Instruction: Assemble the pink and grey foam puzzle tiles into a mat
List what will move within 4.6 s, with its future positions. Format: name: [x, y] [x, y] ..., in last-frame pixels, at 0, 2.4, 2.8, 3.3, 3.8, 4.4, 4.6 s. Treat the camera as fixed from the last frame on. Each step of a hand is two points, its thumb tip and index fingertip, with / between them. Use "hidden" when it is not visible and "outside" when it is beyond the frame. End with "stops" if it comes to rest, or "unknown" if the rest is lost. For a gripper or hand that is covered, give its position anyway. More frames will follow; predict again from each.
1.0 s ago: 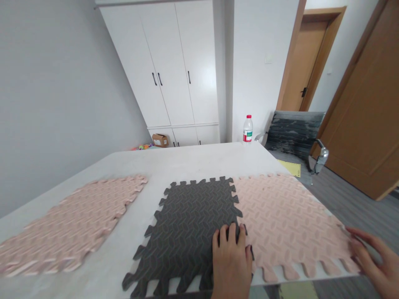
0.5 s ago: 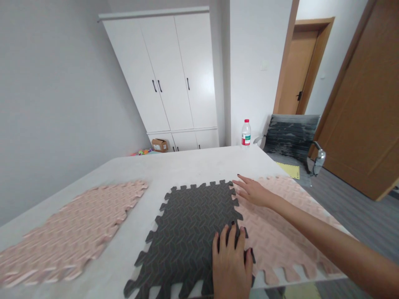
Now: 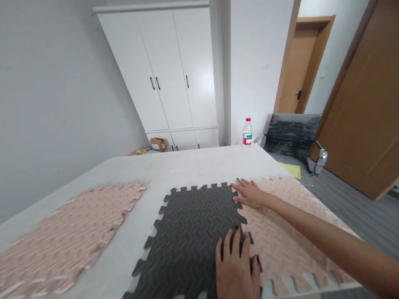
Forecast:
pink foam puzzle tile: [78, 228] [109, 185] [249, 155] [254, 162] stops
left hand: [249, 256]/[249, 234] [87, 200]/[90, 202] [225, 168]/[224, 169] [233, 179]/[233, 180] [238, 179]/[234, 179] [239, 179]/[237, 174] [244, 180]/[249, 177]
right hand: [235, 198]/[232, 185] [270, 163]/[260, 169] [292, 153]/[278, 160] [285, 170]/[284, 170] [286, 169]/[285, 169] [283, 169]/[285, 168] [283, 169]/[285, 169]

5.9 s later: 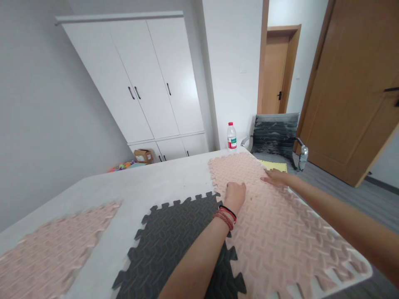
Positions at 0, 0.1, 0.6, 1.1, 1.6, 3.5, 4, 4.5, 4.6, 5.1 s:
pink foam puzzle tile: [53, 249] [53, 249] [53, 249] [53, 249] [53, 249] hidden [189, 180] [186, 180] stops
left hand: [242, 190]/[245, 184] [242, 191]/[246, 184] [243, 195]/[245, 188] [229, 194]/[235, 188] [224, 196]/[226, 185] unknown

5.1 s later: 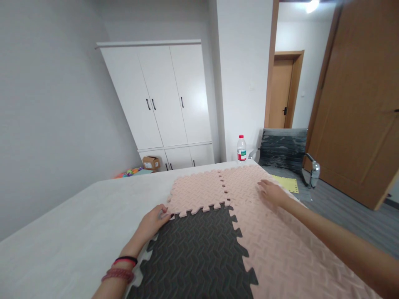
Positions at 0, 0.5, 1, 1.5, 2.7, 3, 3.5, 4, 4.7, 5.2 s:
left hand: [170, 214]/[166, 214] [169, 215]/[166, 214] [169, 215]/[167, 214] [170, 216]/[174, 207] [205, 206]/[192, 208] [190, 209]/[186, 212] [185, 209]/[186, 210] [176, 215]/[184, 211] [176, 215]/[184, 210] [220, 185]/[220, 179]
right hand: [263, 192]/[258, 184] [227, 197]/[226, 197] [225, 201]/[223, 191] [223, 202]/[222, 195] [214, 205]/[221, 194] [218, 204]/[221, 194] [220, 205]/[221, 193] [223, 203]/[222, 193] [235, 197]/[231, 188] [275, 190]/[274, 181]

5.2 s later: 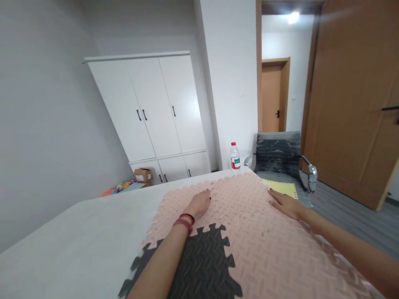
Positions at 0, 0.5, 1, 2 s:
left hand: [212, 200]/[211, 193] [216, 191]/[214, 187] [215, 188]/[213, 184] [217, 200]/[212, 189]

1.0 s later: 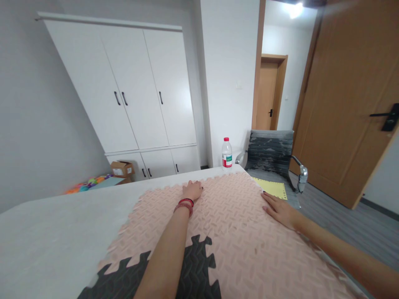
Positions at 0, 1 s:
left hand: [203, 190]/[201, 185] [204, 207]/[199, 193]

